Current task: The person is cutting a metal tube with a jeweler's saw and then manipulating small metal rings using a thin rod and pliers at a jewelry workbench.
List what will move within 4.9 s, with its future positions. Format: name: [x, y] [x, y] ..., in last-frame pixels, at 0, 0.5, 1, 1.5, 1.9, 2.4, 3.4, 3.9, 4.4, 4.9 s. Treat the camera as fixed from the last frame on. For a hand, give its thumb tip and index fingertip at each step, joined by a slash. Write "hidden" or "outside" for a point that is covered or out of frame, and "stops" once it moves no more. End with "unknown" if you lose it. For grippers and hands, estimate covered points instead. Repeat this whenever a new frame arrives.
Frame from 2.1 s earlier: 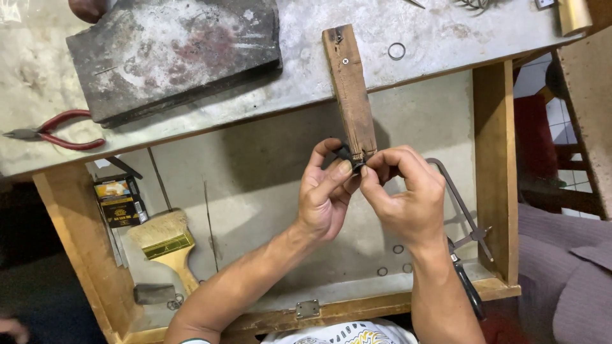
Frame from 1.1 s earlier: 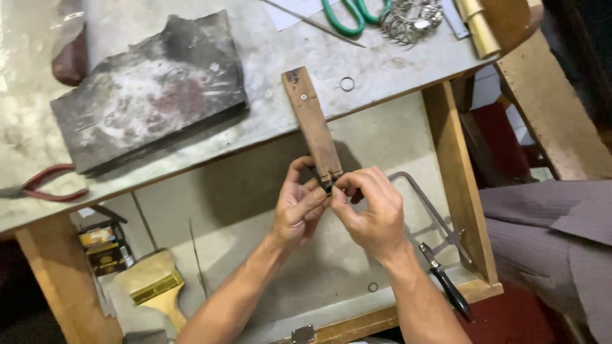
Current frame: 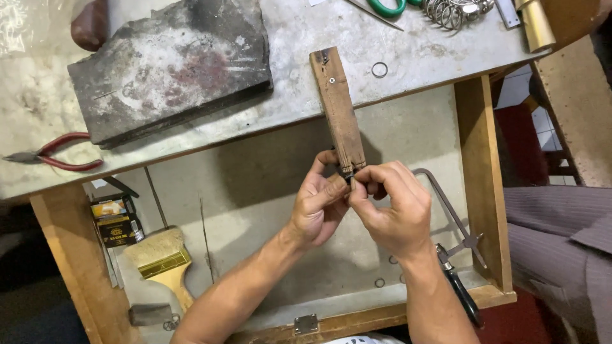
jeweler's saw with black handle: [459, 225] [459, 225] [459, 225] [458, 226] [488, 225] [392, 158] [381, 153] [380, 152] [376, 152] [389, 159]
right hand: [360, 177]/[356, 179] [361, 176]/[356, 179] [375, 199]/[379, 192] [432, 279]/[455, 268] [449, 282]/[465, 272] [377, 217]/[374, 200] [370, 216]/[365, 200] [365, 214]/[358, 202] [366, 214]/[357, 206] [366, 215]/[366, 207]

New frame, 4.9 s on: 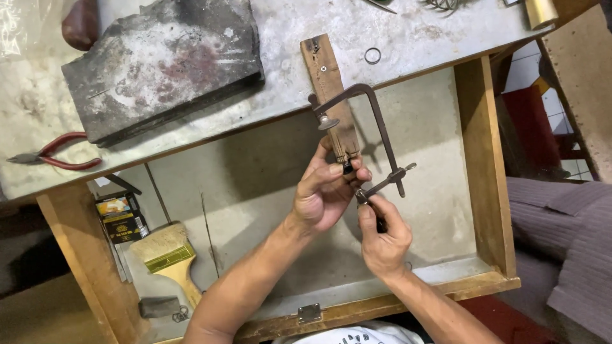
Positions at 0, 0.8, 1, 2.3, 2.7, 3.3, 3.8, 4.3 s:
jeweler's saw with black handle: [388, 148] [380, 158] [363, 165] [370, 159] [388, 163] [371, 188] [355, 198] [359, 195]
right hand: [366, 205]/[365, 197] [361, 220]/[357, 210] [364, 217]/[357, 212] [361, 223]/[359, 213] [361, 227]/[366, 211] [353, 234]/[367, 216] [356, 240]/[368, 219] [358, 242]/[370, 218]

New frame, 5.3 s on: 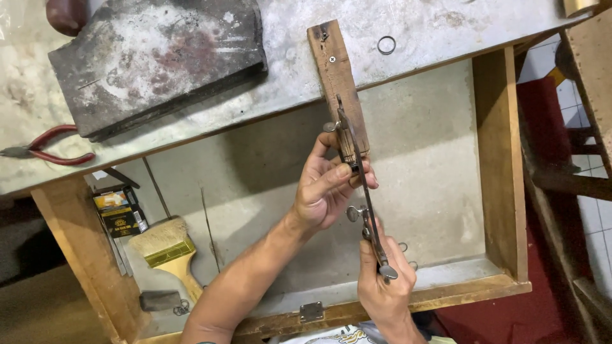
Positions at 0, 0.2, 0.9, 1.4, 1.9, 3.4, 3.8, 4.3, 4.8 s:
jeweler's saw with black handle: [367, 197] [367, 196] [367, 199] [369, 203] [369, 199] [365, 185] stops
right hand: [364, 244]/[376, 220] [364, 244]/[376, 220] [367, 254]/[378, 229] [369, 256]/[379, 230] [369, 256]/[378, 231] [368, 250]/[376, 226] stops

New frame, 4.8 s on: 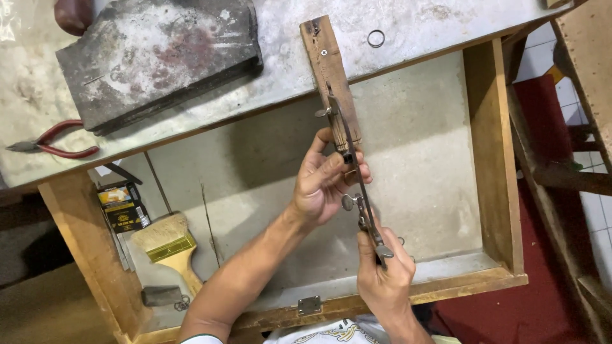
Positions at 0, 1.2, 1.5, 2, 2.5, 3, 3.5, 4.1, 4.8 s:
jeweler's saw with black handle: [360, 178] [359, 184] [353, 161] [359, 179] [361, 187] [354, 164] [355, 167] [361, 184] [361, 188]
right hand: [363, 237]/[371, 215] [360, 237]/[371, 215] [354, 221]/[367, 196] [360, 235]/[369, 211] [362, 239]/[370, 214] [356, 225]/[366, 199] [358, 228]/[368, 202] [360, 238]/[370, 211] [362, 238]/[370, 212]

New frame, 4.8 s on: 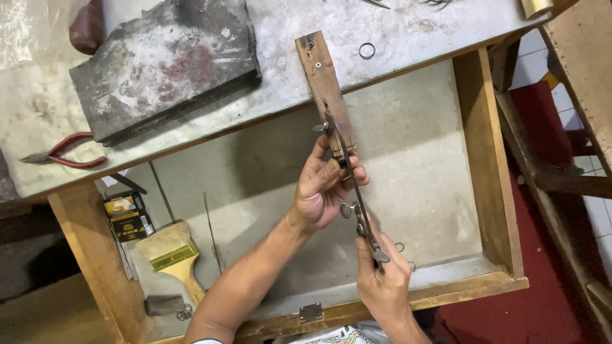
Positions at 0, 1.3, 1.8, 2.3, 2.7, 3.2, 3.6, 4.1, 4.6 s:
jeweler's saw with black handle: [357, 190] [406, 191] [414, 200] [405, 199] [406, 196] [408, 198] [411, 216] [420, 204] [484, 215]
small metal ring: hidden hidden hidden hidden [358, 230] [351, 235] [346, 240] [352, 245] [329, 220]
left hand: [336, 163]/[338, 138] [335, 195]/[331, 154] [348, 245]/[353, 234] [349, 249]/[345, 241] [355, 247]/[356, 237] [341, 239]/[340, 235] [339, 242]/[335, 240] [345, 247]/[345, 242] [327, 237]/[323, 230]
right hand: [359, 240]/[366, 214] [383, 250]/[386, 223] [383, 270]/[376, 238] [378, 278]/[371, 237] [375, 276]/[365, 247] [367, 272]/[368, 241] [354, 271]/[368, 241] [401, 280]/[397, 251] [466, 279]/[476, 257]

